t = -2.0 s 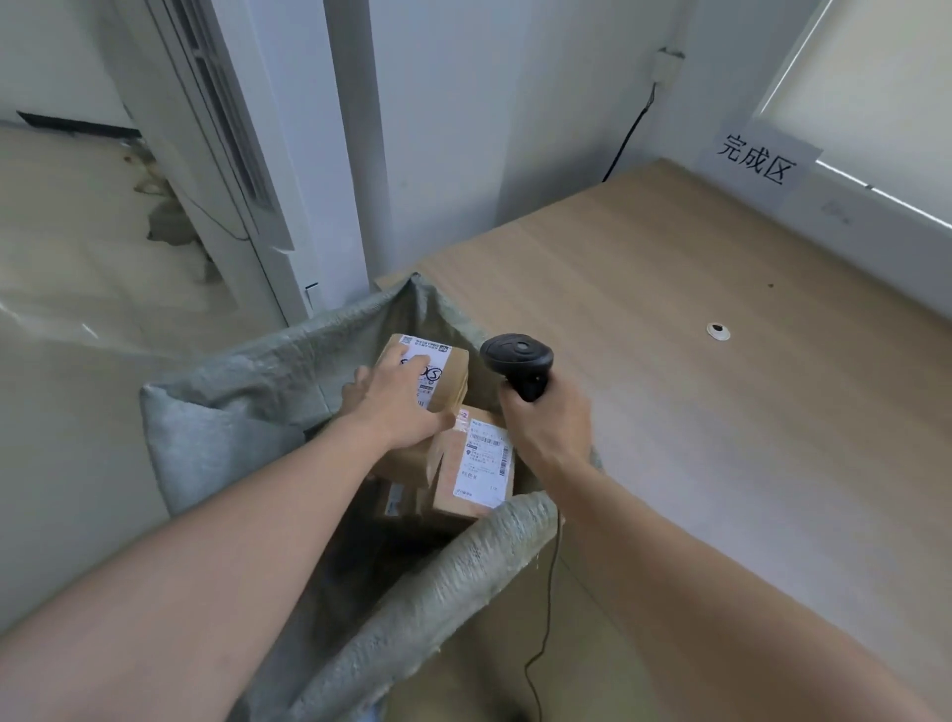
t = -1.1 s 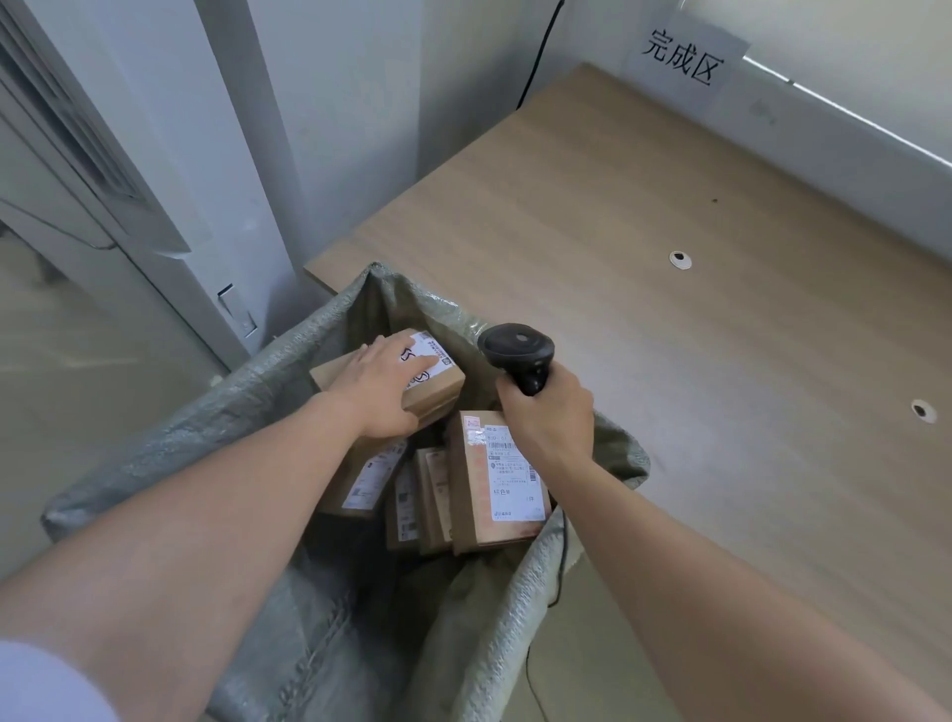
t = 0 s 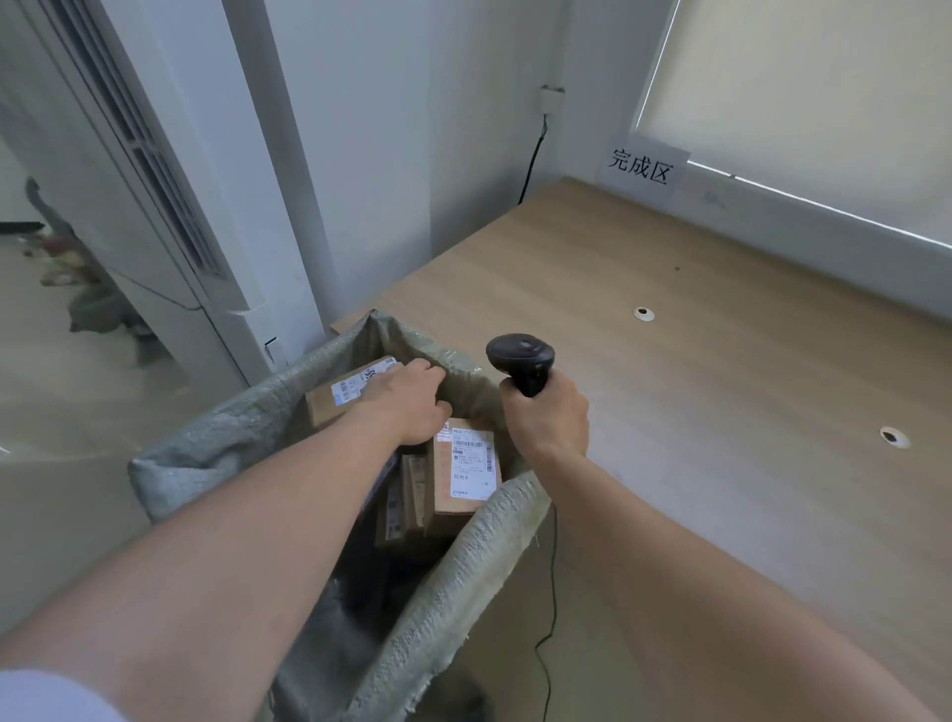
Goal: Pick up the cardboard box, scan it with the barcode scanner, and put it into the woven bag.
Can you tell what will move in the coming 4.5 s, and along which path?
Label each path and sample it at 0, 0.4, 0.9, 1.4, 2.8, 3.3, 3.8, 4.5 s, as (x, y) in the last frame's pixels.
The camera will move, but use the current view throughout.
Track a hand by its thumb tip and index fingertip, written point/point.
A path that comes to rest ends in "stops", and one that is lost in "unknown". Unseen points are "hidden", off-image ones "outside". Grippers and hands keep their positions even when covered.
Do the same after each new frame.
black corded barcode scanner: (521, 357) (594, 437) outside hidden hidden hidden hidden hidden
left hand: (446, 400)/(441, 368) (479, 450)/(472, 422) (885, 707)/(855, 613) outside unknown
right hand: (512, 378)/(518, 389) (575, 471)/(579, 481) outside unknown

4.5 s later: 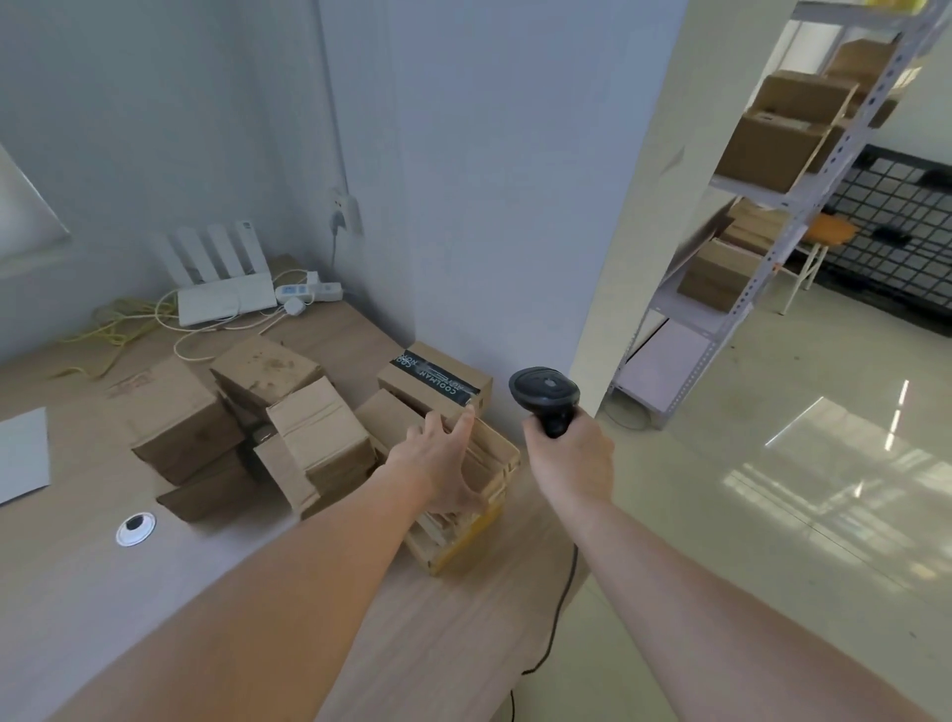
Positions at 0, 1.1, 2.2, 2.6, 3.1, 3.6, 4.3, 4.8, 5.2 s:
black corded barcode scanner: (544, 393) outside outside outside outside outside outside outside outside
taped cardboard box with printed label: (469, 473) outside outside outside outside outside outside outside outside
left hand: (490, 507)/(471, 402) outside outside outside outside outside outside outside outside
right hand: (534, 414)/(539, 431) outside outside outside outside outside outside outside outside

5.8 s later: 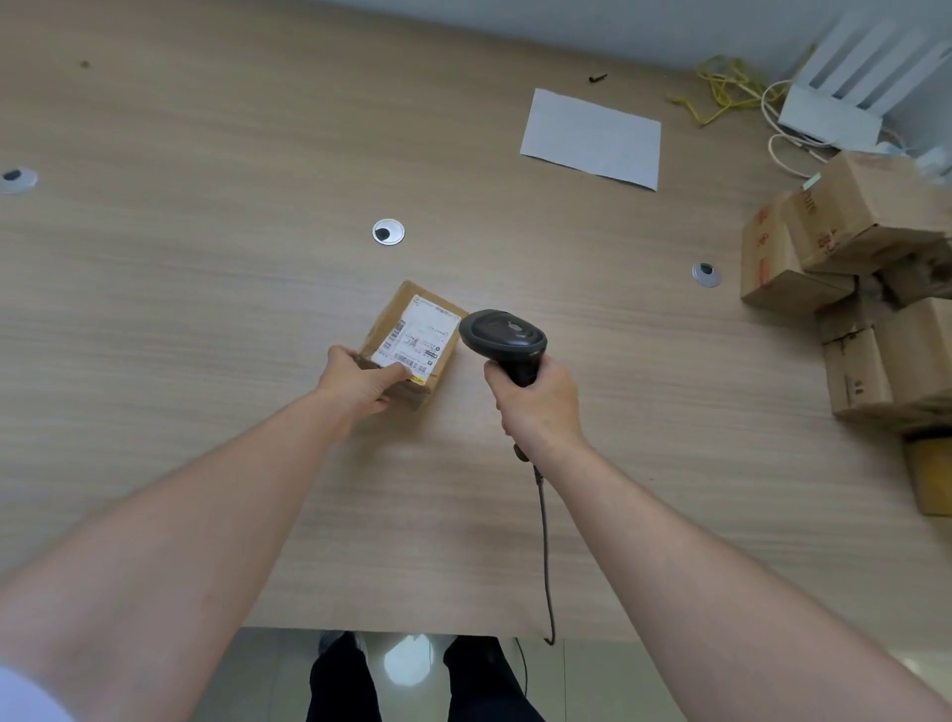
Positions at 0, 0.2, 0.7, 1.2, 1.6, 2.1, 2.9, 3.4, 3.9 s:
black corded barcode scanner: (504, 338) (501, 338) (510, 334) (425, 337) outside hidden outside outside outside
taped cardboard box with printed label: (412, 342) (412, 352) (431, 359) (319, 401) outside hidden outside outside outside
left hand: (409, 373)/(368, 358) (415, 386)/(381, 383) (453, 393)/(427, 333) (368, 409)/(323, 346) outside outside outside outside outside
right hand: (492, 367)/(504, 388) (489, 367)/(500, 386) (500, 360)/(509, 377) (426, 373)/(442, 396) outside/(45, 590) unknown

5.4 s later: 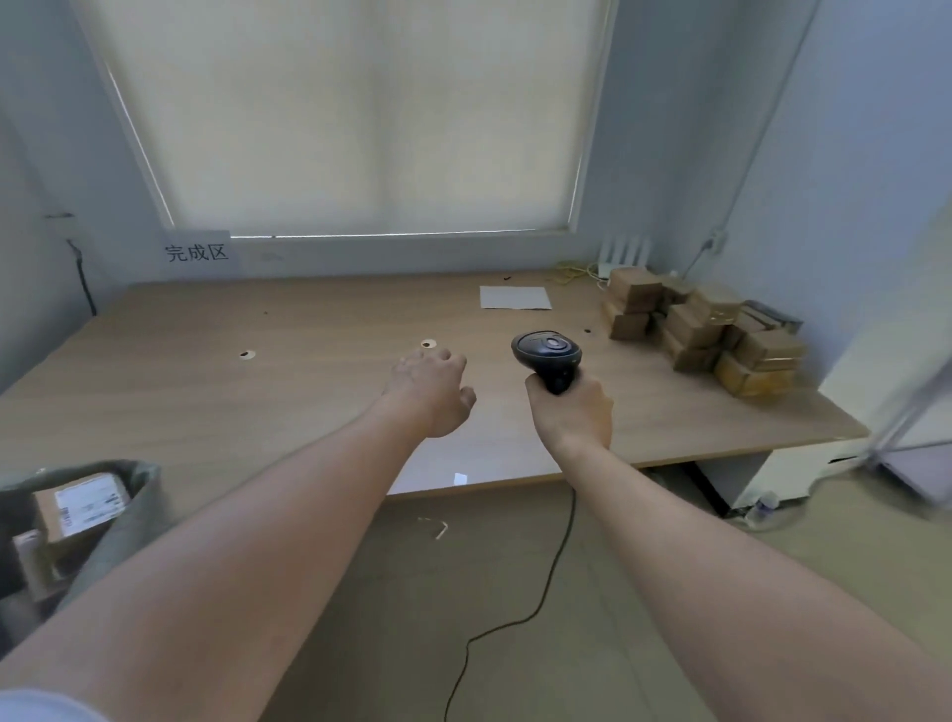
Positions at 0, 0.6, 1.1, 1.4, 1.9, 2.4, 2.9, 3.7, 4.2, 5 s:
black corded barcode scanner: (547, 354) (798, 334) (838, 316) (860, 318) (851, 327) (831, 342) (839, 333) (766, 289) (667, 309) (572, 327)
small cardboard box with handwritten label: (771, 350) (771, 350) (771, 350) (771, 350) (771, 350) (778, 351) (778, 352) (700, 324) (595, 352) (511, 373)
left hand: (470, 382)/(455, 368) (717, 351)/(698, 338) (772, 333)/(764, 324) (792, 335)/(786, 327) (806, 339)/(796, 331) (791, 356)/(792, 333) (795, 355)/(788, 329) (734, 321)/(711, 303) (623, 349)/(601, 333) (533, 368)/(512, 352)
right hand: (538, 377)/(542, 388) (780, 347)/(782, 357) (821, 323)/(822, 334) (846, 326)/(846, 337) (842, 329)/(843, 340) (823, 345)/(827, 352) (829, 336)/(832, 344) (760, 299)/(764, 302) (664, 321)/(668, 325) (571, 339)/(577, 342)

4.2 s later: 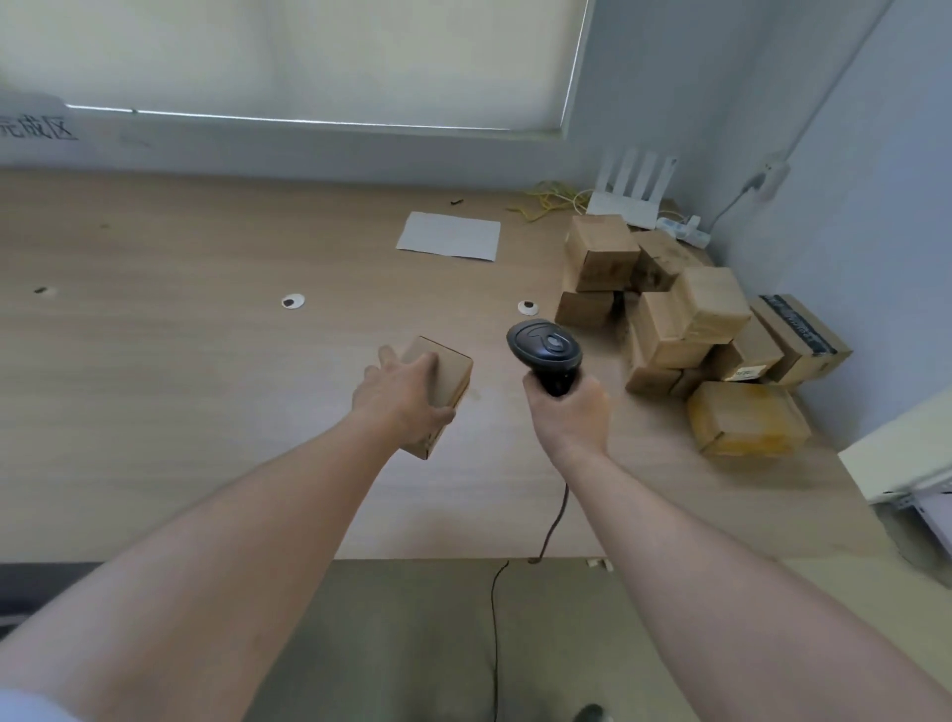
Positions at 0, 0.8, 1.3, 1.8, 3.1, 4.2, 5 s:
black corded barcode scanner: (544, 350) (419, 335) (397, 335) (376, 333) (371, 328) (355, 322) (365, 324)
small cardboard box with handwritten label: (434, 390) (336, 385) (342, 376) (330, 376) (328, 365) (320, 356) (329, 373)
left hand: (452, 410)/(431, 370) (348, 393)/(329, 359) (353, 385)/(330, 350) (305, 361)/(303, 344) (313, 370)/(308, 332) (303, 368)/(284, 332) (336, 377)/(314, 340)
right hand: (530, 374)/(540, 381) (413, 356)/(418, 364) (390, 351)/(396, 357) (367, 348)/(373, 355) (368, 347)/(374, 352) (354, 344)/(361, 351) (358, 341)/(364, 350)

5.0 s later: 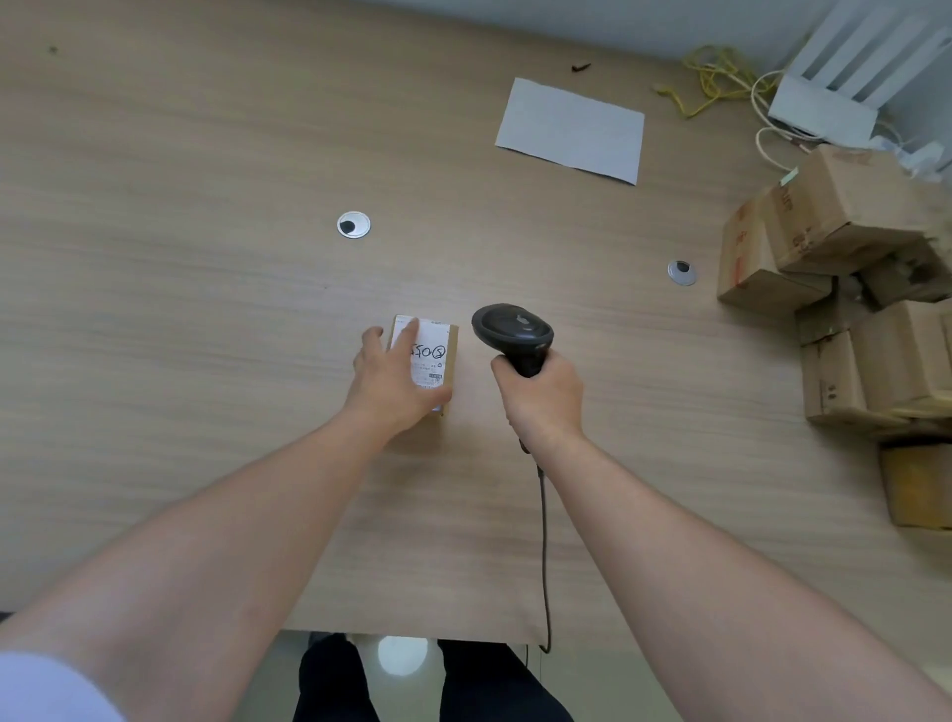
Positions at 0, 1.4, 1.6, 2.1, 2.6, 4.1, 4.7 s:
black corded barcode scanner: (513, 332) outside outside outside outside outside hidden
small cardboard box with handwritten label: (424, 362) outside outside outside outside outside outside
left hand: (447, 390)/(410, 321) outside outside outside outside outside unknown
right hand: (500, 360)/(509, 375) outside outside outside outside outside unknown

